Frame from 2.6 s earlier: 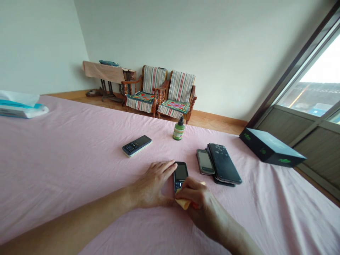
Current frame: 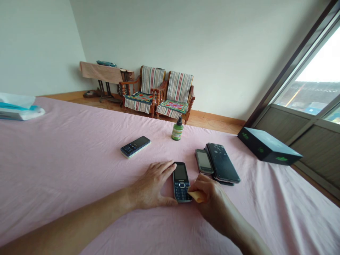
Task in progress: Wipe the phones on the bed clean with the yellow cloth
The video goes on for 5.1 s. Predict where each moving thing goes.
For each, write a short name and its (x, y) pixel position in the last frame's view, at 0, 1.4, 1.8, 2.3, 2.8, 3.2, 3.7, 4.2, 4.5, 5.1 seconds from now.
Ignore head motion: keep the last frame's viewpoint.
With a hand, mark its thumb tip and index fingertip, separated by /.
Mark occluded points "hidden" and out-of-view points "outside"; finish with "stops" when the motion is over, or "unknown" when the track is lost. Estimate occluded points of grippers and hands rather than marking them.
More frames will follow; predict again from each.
yellow cloth: (197, 196) (186, 203) (186, 203) (183, 204) (198, 198) (201, 201) (192, 205) (193, 204) (190, 204) (183, 204)
right hand: (198, 197)/(189, 202) (188, 200)/(179, 206) (187, 200)/(178, 206) (187, 202)/(178, 209) (197, 196)/(192, 205) (199, 198)/(195, 208) (194, 202)/(187, 213) (191, 202)/(183, 211) (190, 202)/(180, 209) (185, 203)/(176, 210)

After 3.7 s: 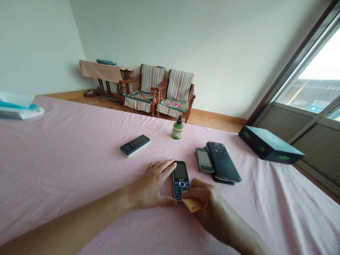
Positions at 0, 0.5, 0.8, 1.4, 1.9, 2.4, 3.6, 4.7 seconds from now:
yellow cloth: (192, 204) (193, 203) (190, 204) (183, 204) (188, 199) (186, 179) (184, 186) (183, 189)
right hand: (194, 202)/(187, 213) (191, 201)/(183, 211) (189, 201)/(179, 209) (185, 202)/(175, 210) (191, 197)/(181, 201) (191, 183)/(181, 176) (189, 194)/(177, 187) (187, 197)/(178, 194)

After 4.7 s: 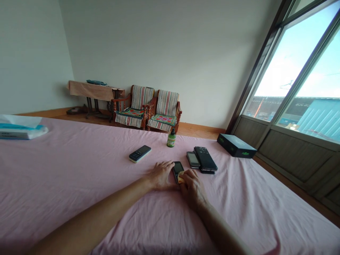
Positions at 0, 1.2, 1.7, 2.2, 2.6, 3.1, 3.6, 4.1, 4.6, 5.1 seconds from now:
yellow cloth: (181, 178) (180, 181) (176, 171) (181, 180) (182, 176) (182, 179) (184, 182) (182, 180) (180, 178) (184, 177)
left hand: (180, 190)/(177, 165) (176, 192)/(175, 158) (178, 192)/(174, 153) (179, 191)/(175, 154) (178, 192)/(175, 154) (180, 190)/(176, 154) (181, 189)/(177, 159) (182, 189)/(178, 163) stops
right hand: (184, 182)/(178, 182) (183, 184)/(177, 181) (180, 173)/(174, 173) (185, 180)/(175, 177) (188, 177)/(177, 175) (187, 180)/(176, 177) (187, 181)/(179, 180) (187, 181)/(179, 182) (186, 178)/(178, 179) (187, 177)/(180, 178)

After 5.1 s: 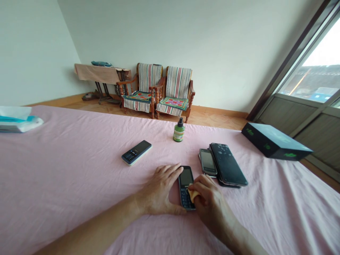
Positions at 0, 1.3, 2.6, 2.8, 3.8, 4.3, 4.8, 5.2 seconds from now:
yellow cloth: (193, 195) (187, 197) (186, 202) (197, 201) (193, 201) (197, 199) (196, 194) (197, 193)
left hand: (187, 215)/(184, 170) (185, 212)/(185, 171) (188, 213)/(189, 182) (189, 217)/(189, 182) (188, 213)/(187, 179) stops
right hand: (198, 195)/(187, 196) (195, 197)/(181, 198) (191, 198)/(184, 207) (202, 200)/(190, 203) (199, 200)/(186, 202) (203, 200)/(189, 200) (202, 193)/(188, 192) (201, 192)/(188, 190)

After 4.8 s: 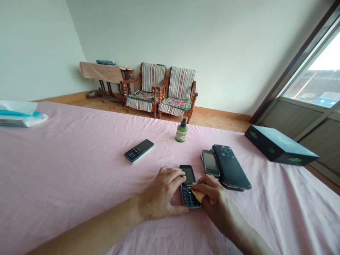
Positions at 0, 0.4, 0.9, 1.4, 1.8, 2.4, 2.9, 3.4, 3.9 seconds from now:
yellow cloth: (199, 196) (200, 195) (196, 205) (200, 202) (200, 201) (203, 201) (202, 200) (202, 199) (200, 198)
right hand: (205, 195)/(190, 194) (204, 194)/(190, 191) (200, 202)/(187, 203) (201, 200)/(190, 200) (204, 201)/(191, 200) (207, 201)/(195, 200) (206, 201)/(192, 198) (207, 201)/(197, 199) (203, 197)/(191, 196)

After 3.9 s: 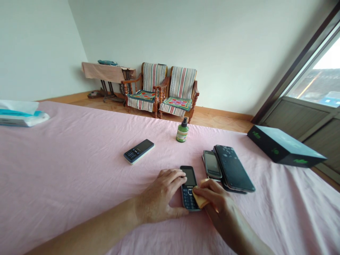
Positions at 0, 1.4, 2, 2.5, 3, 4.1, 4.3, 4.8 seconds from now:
yellow cloth: (201, 200) (203, 198) (203, 201) (205, 203) (199, 205) (194, 204) (204, 203) (202, 205)
right hand: (204, 199)/(192, 198) (209, 204)/(196, 203) (207, 204)/(195, 201) (205, 204)/(195, 207) (199, 203)/(190, 207) (200, 205)/(189, 209) (206, 204)/(196, 207) (204, 205)/(196, 211)

